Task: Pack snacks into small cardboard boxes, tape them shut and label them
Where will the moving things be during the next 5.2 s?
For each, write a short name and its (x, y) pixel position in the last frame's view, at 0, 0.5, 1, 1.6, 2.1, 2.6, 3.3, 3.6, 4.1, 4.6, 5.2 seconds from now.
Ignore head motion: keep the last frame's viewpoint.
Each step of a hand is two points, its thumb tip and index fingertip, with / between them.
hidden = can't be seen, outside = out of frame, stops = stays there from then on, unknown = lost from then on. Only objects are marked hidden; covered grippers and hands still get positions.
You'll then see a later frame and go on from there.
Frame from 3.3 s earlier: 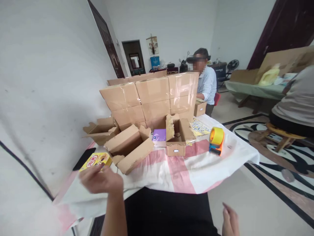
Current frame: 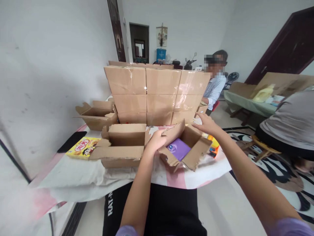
small cardboard box: (184, 148) (184, 153) (179, 152) (182, 151) (182, 152) (183, 152) (173, 143) (173, 141) stops
right hand: (192, 126)/(193, 116) (195, 130)/(195, 127) (195, 137)/(192, 138) (215, 157)/(204, 143) (199, 147)/(201, 134) (202, 142)/(196, 140) (199, 135)/(192, 137) (206, 119)/(203, 120) (193, 134)/(191, 131) (195, 135)/(194, 132) (192, 131)/(194, 131)

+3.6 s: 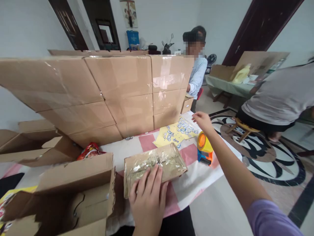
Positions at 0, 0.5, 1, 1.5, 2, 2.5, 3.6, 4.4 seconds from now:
tape dispenser with yellow roll: (205, 148) (205, 148) (205, 148) (205, 148) (203, 148) (209, 163) (224, 177) (191, 164)
left hand: (164, 181)/(163, 166) (158, 187)/(165, 181) (160, 191)/(166, 183) (160, 188)/(165, 182) (161, 186)/(165, 181) (190, 232)/outside (222, 197)/(226, 202) (192, 198)/(194, 199)
right hand: (194, 118)/(190, 119) (181, 135)/(179, 131) (183, 136)/(182, 132) (180, 132)/(181, 132) (197, 133)/(205, 130) (206, 155)/(204, 158) (240, 176)/(214, 173) (196, 157)/(193, 154)

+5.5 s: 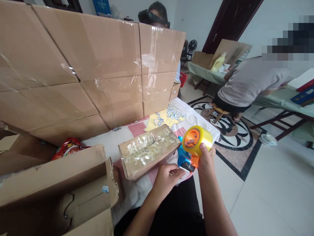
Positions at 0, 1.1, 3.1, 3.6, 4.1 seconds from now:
tape dispenser with yellow roll: (194, 147) (208, 167) (210, 183) (197, 135) (194, 132)
left hand: (186, 171)/(184, 176) (193, 189)/(190, 191) unknown
right hand: (200, 142)/(194, 137) (214, 153)/(204, 154) (233, 174)/(214, 181) (202, 127)/(195, 128) (200, 152)/(196, 144)

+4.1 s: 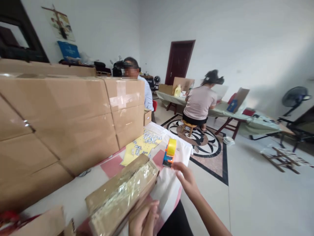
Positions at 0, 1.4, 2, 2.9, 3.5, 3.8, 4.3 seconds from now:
small blue-and-white label sticker: hidden hidden hidden hidden (146, 137) (164, 150) (157, 158)
left hand: (154, 204)/(158, 203) (141, 214)/(116, 196) (140, 213)/(129, 193) (165, 207)/(171, 204) (164, 206)/(170, 205) (165, 205)/(170, 207) (143, 212)/(146, 205)
right hand: (174, 171)/(170, 164) (111, 189)/(115, 193) (156, 133)/(156, 133) (144, 141)/(148, 138) (145, 139)/(146, 138) (165, 151)/(163, 151) (157, 156)/(155, 157)

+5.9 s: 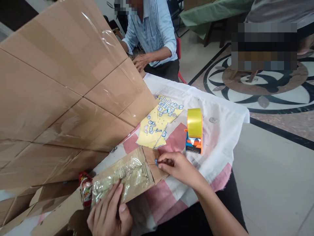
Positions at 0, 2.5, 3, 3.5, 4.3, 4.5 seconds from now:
small cardboard box: (125, 180) (158, 76) stops
small cardboard box: (54, 216) (54, 216) outside (100, 195) (92, 215) (87, 229)
red snack bag: (86, 187) (86, 187) (86, 187) (86, 187) outside (93, 223)
small blue-and-white label sticker: (156, 162) (161, 79) stops
right hand: (158, 165)/(156, 167) (153, 87)/(157, 80) outside/(66, 225) (107, 190)/(110, 178) (123, 199)/(121, 195) (120, 205)/(115, 202)

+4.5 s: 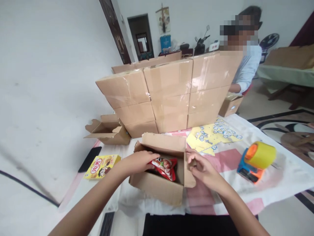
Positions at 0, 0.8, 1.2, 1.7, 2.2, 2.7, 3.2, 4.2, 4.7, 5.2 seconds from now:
small cardboard box: (162, 167) (165, 174) (169, 172) (173, 169) (174, 168) (173, 162) (173, 160) (159, 155) stops
tape dispenser with yellow roll: (256, 161) (256, 161) (256, 161) (256, 161) (256, 161) (256, 161) (251, 161) (215, 181) (228, 168) (264, 202)
red snack bag: (164, 167) (168, 172) (168, 172) (168, 172) hidden hidden hidden hidden hidden hidden
left hand: (157, 166)/(163, 160) (154, 178)/(157, 166) (133, 187)/(128, 166) (151, 177)/(149, 166) (150, 167)/(146, 156) (180, 175)/(179, 159) (180, 169)/(176, 153) (213, 198)/(213, 207) (210, 201)/(213, 220) (165, 201)/(170, 202)
right hand: (190, 169)/(190, 164) (197, 158)/(194, 147) (207, 156)/(206, 144) (199, 150)/(195, 143) (201, 155)/(191, 156) (276, 160)/(310, 164) (246, 156)/(248, 159) (229, 182)/(215, 192) (247, 155)/(228, 159) (263, 180)/(254, 186)

